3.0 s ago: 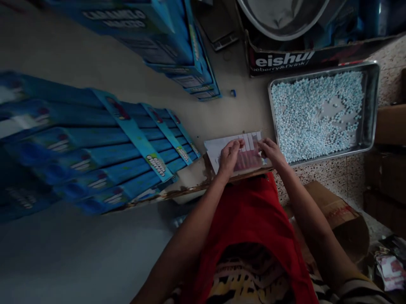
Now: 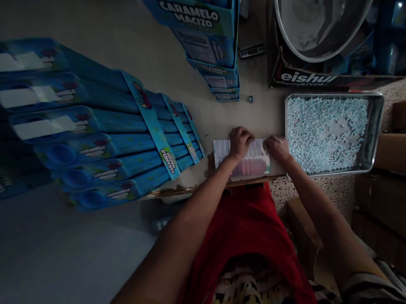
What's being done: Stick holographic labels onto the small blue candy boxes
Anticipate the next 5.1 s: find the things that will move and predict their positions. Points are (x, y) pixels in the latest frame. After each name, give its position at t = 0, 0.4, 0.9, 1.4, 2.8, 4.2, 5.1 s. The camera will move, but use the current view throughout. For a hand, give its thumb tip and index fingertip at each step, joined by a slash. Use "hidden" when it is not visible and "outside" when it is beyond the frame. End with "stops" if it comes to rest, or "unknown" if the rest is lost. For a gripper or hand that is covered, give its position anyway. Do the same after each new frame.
holographic label strip: hidden hidden (269, 158) (251, 164) (250, 166) (231, 172) (238, 170)
left hand: (252, 137)/(253, 138) (253, 139)/(253, 139) (253, 138)/(254, 140) (255, 174)/(251, 155) (231, 162)/(231, 166) (231, 173)/(226, 179) (241, 183)/(230, 191)
right hand: (266, 142)/(267, 145) (265, 144)/(266, 144) (271, 161)/(274, 165) (260, 166)/(259, 168) (265, 168)/(268, 170) (228, 176)/(234, 177) (235, 169)/(245, 172)

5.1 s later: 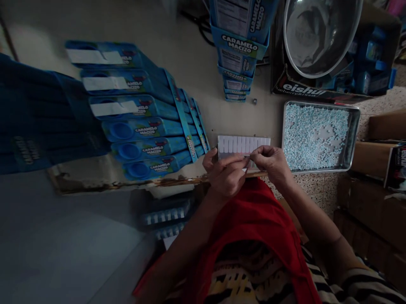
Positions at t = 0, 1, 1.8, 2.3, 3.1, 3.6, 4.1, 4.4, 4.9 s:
holographic label strip: (247, 158) (243, 157) (238, 153) (240, 153) (238, 155) (242, 169) (179, 160) (159, 126) (164, 120)
left hand: (248, 169)/(239, 176) (239, 156)/(227, 156) (237, 154)/(217, 159) (238, 151)/(218, 159) (240, 155)/(219, 159) (222, 177)/(213, 177) (31, 195)/(80, 188) (10, 126)/(35, 140) (68, 118)/(72, 131)
right hand: (247, 155)/(254, 159) (250, 151)/(249, 153) (241, 150)/(239, 152) (241, 150)/(240, 151) (235, 152)/(241, 152) (241, 174)/(249, 176) (140, 186)/(163, 190) (128, 136)/(139, 146) (142, 121)/(150, 130)

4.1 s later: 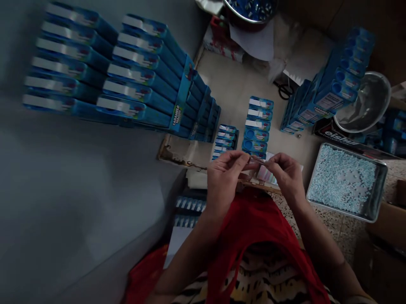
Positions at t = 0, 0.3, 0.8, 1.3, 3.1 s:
holographic label sheet: (270, 172) (270, 172) (270, 172) (270, 172) (283, 177)
holographic label strip: (256, 159) (246, 137) (245, 132) (249, 133) (243, 133)
left hand: (249, 150)/(244, 154) (237, 126)/(234, 132) (237, 126)/(235, 131) (242, 130)/(240, 135) (272, 177)/(268, 168)
right hand: (268, 161)/(270, 167) (260, 139)/(262, 144) (261, 134)/(262, 139) (260, 135)/(265, 137) unknown

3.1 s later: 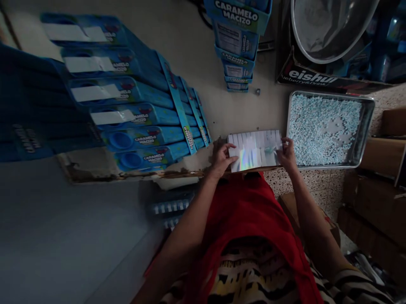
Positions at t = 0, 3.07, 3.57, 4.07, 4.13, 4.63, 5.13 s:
holographic label sheet: (255, 150) (257, 152) (257, 154) (255, 154) (254, 154) (252, 158) (248, 156)
left hand: (239, 156)/(233, 146) (231, 145)/(231, 145) (229, 145)/(230, 145) (225, 146)/(228, 146) (225, 146)/(228, 146) (223, 147)/(225, 147) (221, 143)/(221, 143)

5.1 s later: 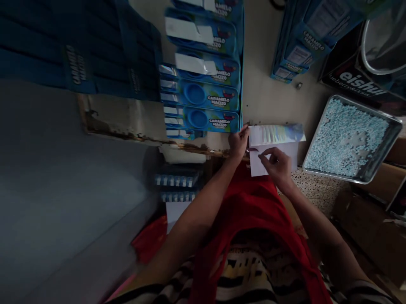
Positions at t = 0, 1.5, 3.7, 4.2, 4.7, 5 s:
holographic label sheet: (275, 149) (215, 180) (215, 180) (215, 180) (271, 152) (283, 155)
pack of blue candy boxes: (203, 59) (203, 59) (210, 52) (137, 95) (153, 93) (153, 93)
holographic label strip: (189, 30) (189, 30) (197, 26) (129, 82) (145, 84) (145, 84)
holographic label strip: (195, 64) (195, 64) (207, 64) (134, 102) (148, 102) (148, 102)
holographic label strip: (255, 151) (203, 92) (215, 93) (145, 120) (150, 119) (150, 119)
holographic label strip: hidden (228, 126) (222, 119) (152, 137) stops
left hand: (250, 130)/(248, 130) (182, 79)/(179, 97) unknown
right hand: (259, 153)/(261, 156) (211, 82)/(231, 97) (225, 54)/(227, 41) (166, 108)/(178, 83) (277, 140)/(277, 128) (282, 145)/(277, 144)

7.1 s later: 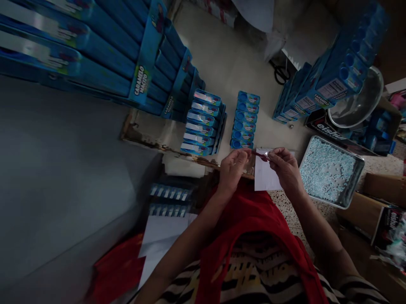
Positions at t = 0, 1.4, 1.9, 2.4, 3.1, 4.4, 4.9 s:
holographic label strip: (259, 155) (241, 128) (241, 123) (242, 119) (249, 106) (244, 99) (247, 89)
holographic label strip: hidden (265, 152) (276, 147) (292, 141) (275, 118) (263, 114) (267, 102)
left hand: (251, 153)/(251, 152) (231, 124)/(229, 132) (225, 126)/(232, 138) (232, 116)/(229, 124) (239, 102)/(236, 108) (235, 96)/(233, 96) (243, 88)/(241, 93)
right hand: (270, 153)/(274, 154) (262, 133)/(255, 140) unknown

